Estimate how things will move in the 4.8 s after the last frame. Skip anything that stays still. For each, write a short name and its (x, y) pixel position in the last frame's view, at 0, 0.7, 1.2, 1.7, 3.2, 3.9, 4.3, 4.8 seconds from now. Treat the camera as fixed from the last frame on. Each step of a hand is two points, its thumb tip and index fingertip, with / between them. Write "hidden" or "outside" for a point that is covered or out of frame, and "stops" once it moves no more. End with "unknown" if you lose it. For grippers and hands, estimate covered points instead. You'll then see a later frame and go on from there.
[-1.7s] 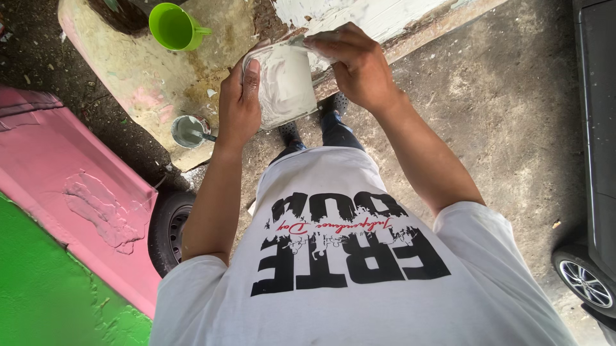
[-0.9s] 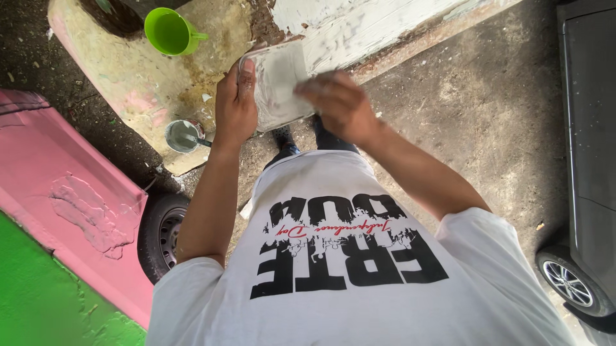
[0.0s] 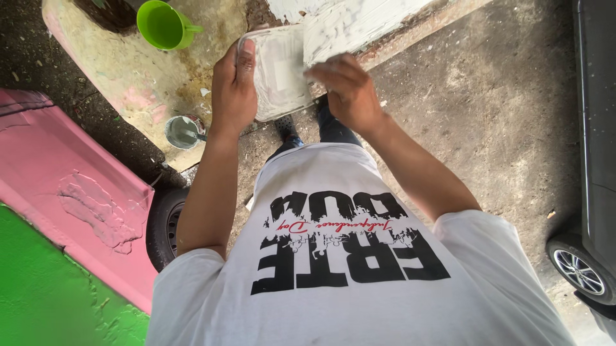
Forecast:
square putty-covered mixing board: (276, 72) (274, 86) (204, 77) (220, 87) (324, 47) (340, 51) (344, 43) (346, 49)
small flat putty scraper: (303, 77) (293, 112) (326, 65) (366, 55) (445, 59) (433, 8) (449, 3) outside
left hand: (249, 46)/(264, 38) (255, 51)/(256, 72) (164, 81)/(177, 66) (181, 99)/(182, 88) (283, 44)/(300, 27) (303, 37)/(316, 28) (304, 32)/(318, 22) (304, 49)/(317, 34)
right hand: (334, 76)/(308, 73) (319, 113)/(294, 115) (337, 66)/(331, 56) (372, 57)/(370, 57) (453, 69)/(452, 65) (449, 19)/(429, 8) (462, 13)/(444, 5) (453, 7)/outside

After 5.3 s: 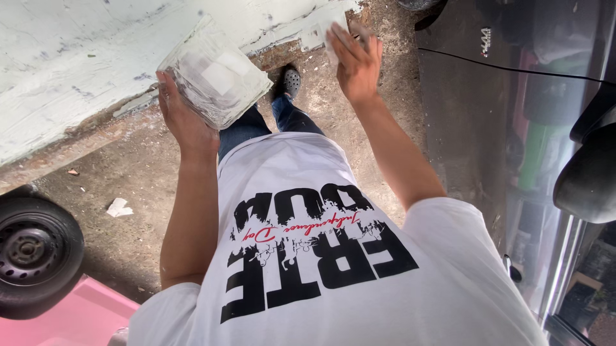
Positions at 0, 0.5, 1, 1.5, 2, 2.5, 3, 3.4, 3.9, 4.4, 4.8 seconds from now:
square putty-covered mixing board: (215, 75) (215, 73) (208, 72) (208, 76) (206, 71) (208, 68) (213, 67) (221, 68) (235, 68) stops
small flat putty scraper: (336, 38) (342, 30) (339, 37) (336, 45) (331, 48) (353, 38) (342, 37) (337, 49) (332, 27) (369, 17) (395, 10)
left hand: (159, 75)/(176, 56) (158, 75)/(175, 56) (149, 76)/(164, 54) (154, 81)/(163, 63) (149, 79)/(163, 59) (153, 74)/(161, 55) (156, 70)/(167, 51) (168, 71)/(175, 55) (178, 68)/(188, 55) (184, 69)/(197, 54) (183, 68)/(199, 51)
right hand: (349, 47)/(330, 35) (354, 46)/(336, 34) (348, 19)/(327, 11) (347, 42)/(325, 38) (342, 57)/(322, 47) (361, 49)/(345, 39) (359, 38)/(335, 31) (351, 42)/(331, 45) (331, 19)/(339, 5) (366, 18)/(371, 20) outside

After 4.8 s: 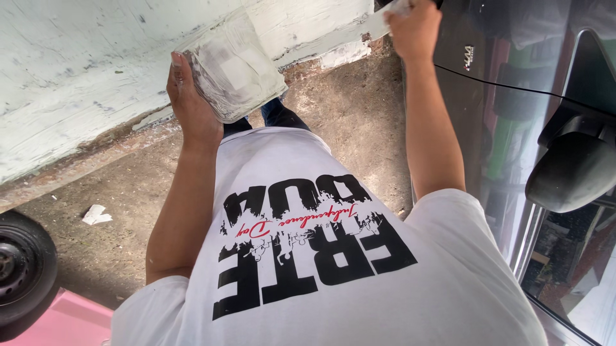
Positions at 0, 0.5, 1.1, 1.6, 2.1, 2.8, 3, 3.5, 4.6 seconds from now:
square putty-covered mixing board: (231, 67) (238, 66) (243, 66) (245, 64) (257, 61) (240, 66) (235, 63) (223, 61) (212, 57)
small flat putty scraper: (384, 21) (388, 23) (340, 61) (326, 60) (326, 66) (317, 61) (325, 49) (336, 51) (313, 36)
left hand: (176, 59)/(192, 44) (183, 55)/(200, 41) (189, 49)/(202, 34) (190, 43)/(210, 29) (200, 35)/(222, 25) (200, 42)/(223, 40) (198, 38)/(220, 37) (183, 36)/(209, 32) (170, 43)/(195, 33)
right hand: (387, 12)/(397, 8) (391, 17)/(396, 15) (353, 54)/(353, 55) (336, 53)/(339, 53) (337, 63)/(343, 61) (321, 60)/(329, 58) (326, 53)/(330, 52) (334, 51)/(337, 50) (318, 36)/(326, 34)

